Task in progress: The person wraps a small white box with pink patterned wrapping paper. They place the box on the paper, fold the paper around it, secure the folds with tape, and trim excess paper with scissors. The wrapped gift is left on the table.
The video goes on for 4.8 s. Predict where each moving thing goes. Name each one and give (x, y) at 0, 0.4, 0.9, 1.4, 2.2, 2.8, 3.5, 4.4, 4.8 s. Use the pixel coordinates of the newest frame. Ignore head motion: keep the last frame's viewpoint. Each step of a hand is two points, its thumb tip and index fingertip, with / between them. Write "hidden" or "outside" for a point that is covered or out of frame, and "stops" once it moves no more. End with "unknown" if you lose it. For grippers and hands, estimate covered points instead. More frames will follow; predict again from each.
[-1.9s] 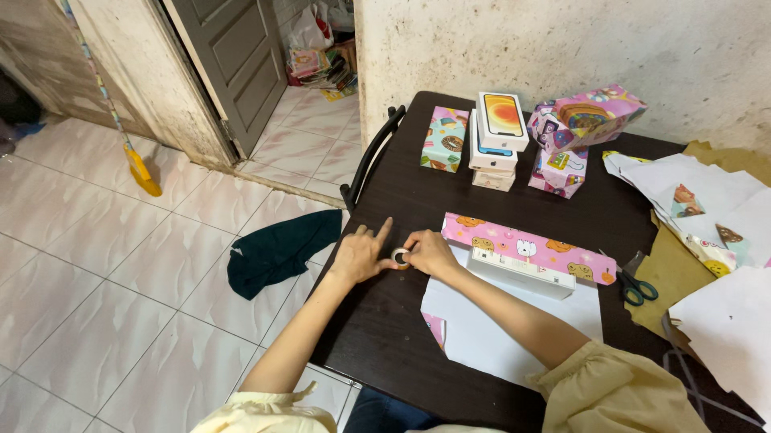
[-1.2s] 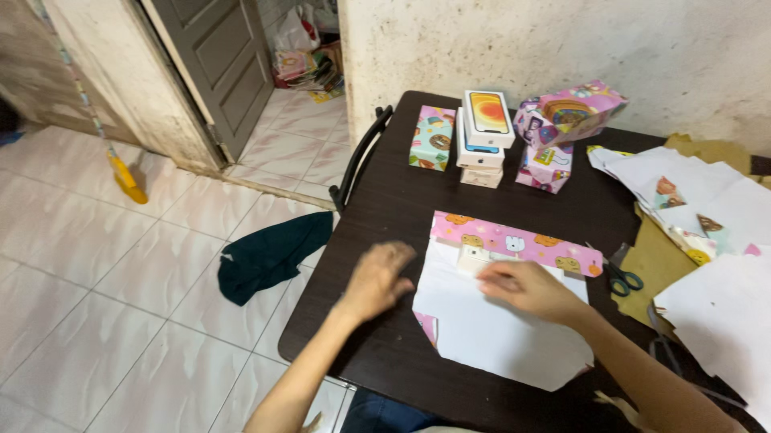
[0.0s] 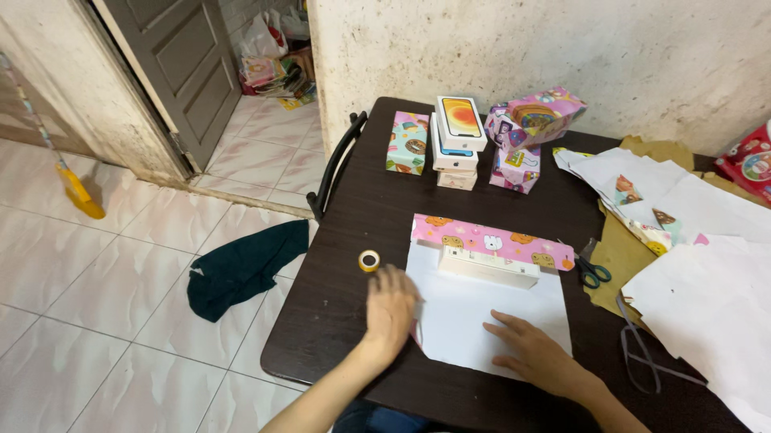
pink patterned wrapping paper: (492, 297) (492, 297) (492, 297) (489, 299) (495, 252) (496, 255) (495, 258) (504, 265) (502, 261)
left hand: (419, 301)/(399, 277) (448, 363)/(447, 318) (406, 361)/(412, 339) (408, 341)/(418, 335) (459, 230)/(451, 215) (464, 233)/(457, 220) (439, 230)/(440, 222) (485, 242)/(485, 234) (483, 238)/(481, 230)
right hand: (495, 363)/(484, 323) (479, 343)/(475, 305) (492, 321)/(507, 287) (512, 404)/(504, 348) (525, 233)/(529, 229) (524, 236)/(529, 232) (523, 239)/(524, 234) (557, 247)/(558, 241) (520, 241)/(527, 238)

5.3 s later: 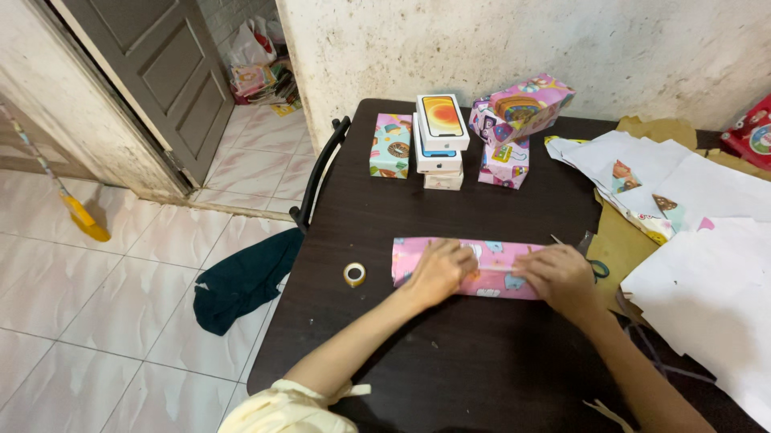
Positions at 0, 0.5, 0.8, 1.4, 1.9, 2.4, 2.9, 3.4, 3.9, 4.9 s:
left hand: (470, 273)/(472, 270) (469, 277)/(457, 260) (429, 297)/(426, 269) (429, 275)/(435, 250) (488, 307)/(493, 271) (490, 303)/(496, 271) (487, 300)/(493, 270) (476, 301)/(487, 265) (421, 266)/(403, 234) (469, 298)/(457, 271)
right hand: (517, 273)/(517, 266) (517, 279)/(525, 276) (515, 278)/(525, 276) (515, 278)/(521, 276) (544, 291)/(555, 286) (581, 279)/(595, 283) (537, 259)/(530, 245) (499, 269)/(500, 248) (498, 271)/(502, 251) (494, 275)/(505, 261)

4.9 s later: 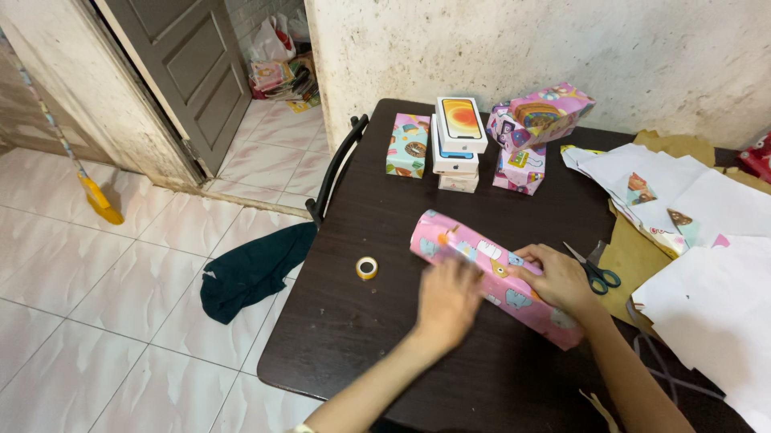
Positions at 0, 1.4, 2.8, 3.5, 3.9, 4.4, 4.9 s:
left hand: (481, 292)/(471, 265) (478, 313)/(486, 270) (511, 308)/(502, 269) (511, 298)/(509, 264) (508, 297)/(507, 269) (496, 297)/(507, 267) (509, 301)/(519, 275)
right hand: (506, 270)/(518, 258) (526, 311)/(521, 254) (515, 258)/(514, 255) (533, 284)/(524, 265) (594, 248)/(587, 266) (579, 276)/(579, 272) (590, 281)/(586, 282)

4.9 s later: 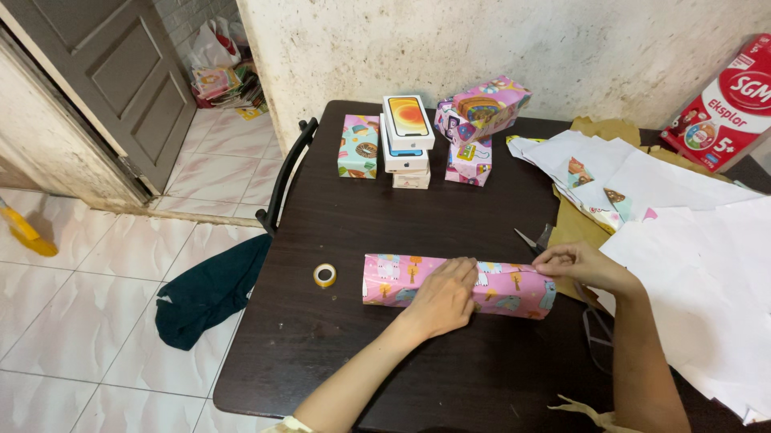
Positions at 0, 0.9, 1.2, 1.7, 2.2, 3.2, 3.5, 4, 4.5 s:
small yellow tape roll: (324, 275) (324, 275) (324, 275) (324, 275) (324, 275) (421, 253) (456, 251) (461, 265) (471, 266)
left hand: (468, 296)/(475, 270) (485, 299)/(485, 267) (472, 300)/(461, 265) (446, 299)/(439, 268) (337, 282)/(294, 261) (429, 274)/(404, 230) (464, 268)/(446, 227) (462, 281)/(458, 244) (467, 279)/(469, 252)
right hand: (542, 268)/(540, 269) (499, 266)/(496, 260) (499, 270)/(496, 265) (470, 302)/(461, 266) (464, 295)/(460, 269) (464, 294)/(460, 268) (465, 291)/(475, 257) (470, 278)/(472, 268) (473, 278)/(477, 271)

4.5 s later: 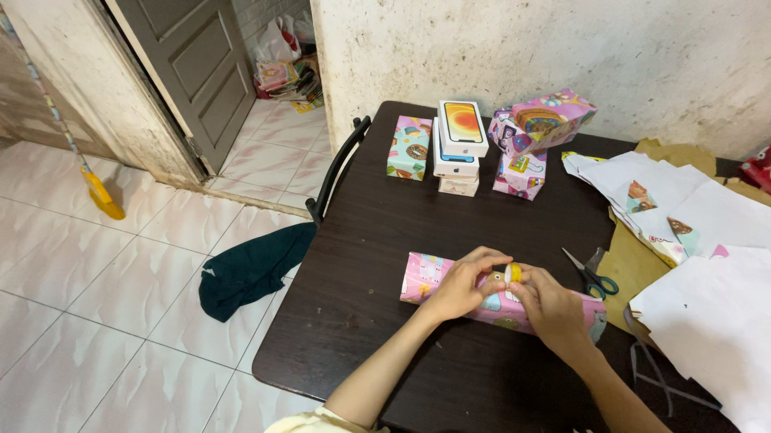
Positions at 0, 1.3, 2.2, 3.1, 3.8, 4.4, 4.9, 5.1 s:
small yellow tape roll: (512, 274) (509, 279) (507, 288) (505, 286) (509, 297) stops
left hand: (507, 286)/(512, 260) (502, 278)/(509, 264) (510, 286)/(501, 253) (502, 278)/(496, 258) (511, 292)/(505, 271) (506, 286)/(491, 282) (508, 287)/(495, 281) (507, 285)/(509, 268)
right hand: (513, 286)/(517, 281) (509, 293)/(517, 283) (503, 301)/(505, 271) (502, 300)/(513, 274) (503, 309)/(520, 288) (504, 311)/(524, 280) (504, 313)/(520, 281) (506, 312)/(521, 265)

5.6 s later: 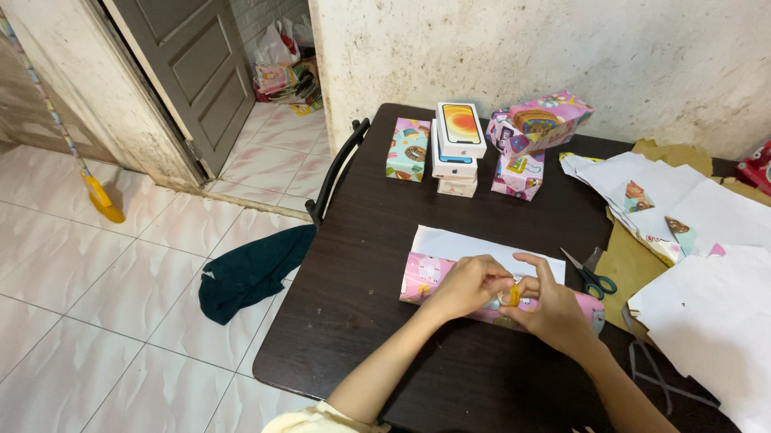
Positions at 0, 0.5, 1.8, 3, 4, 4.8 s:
small yellow tape roll: (512, 295) (510, 296) (523, 278) hidden (523, 233) (547, 375)
pink patterned wrapping paper: (499, 286) (499, 286) (499, 286) (496, 312) (491, 305) (486, 341)
left hand: (510, 283)/(509, 279) (507, 283)/(503, 279) (507, 281)/(505, 272) (480, 383)/(505, 308) (483, 380)/(502, 312) (505, 383)/(493, 362)
right hand: (503, 312)/(515, 258) (502, 311)/(511, 258) (513, 284)/(519, 270) (580, 245)/(578, 253) (506, 241)/(520, 232) (535, 362)/(539, 364)

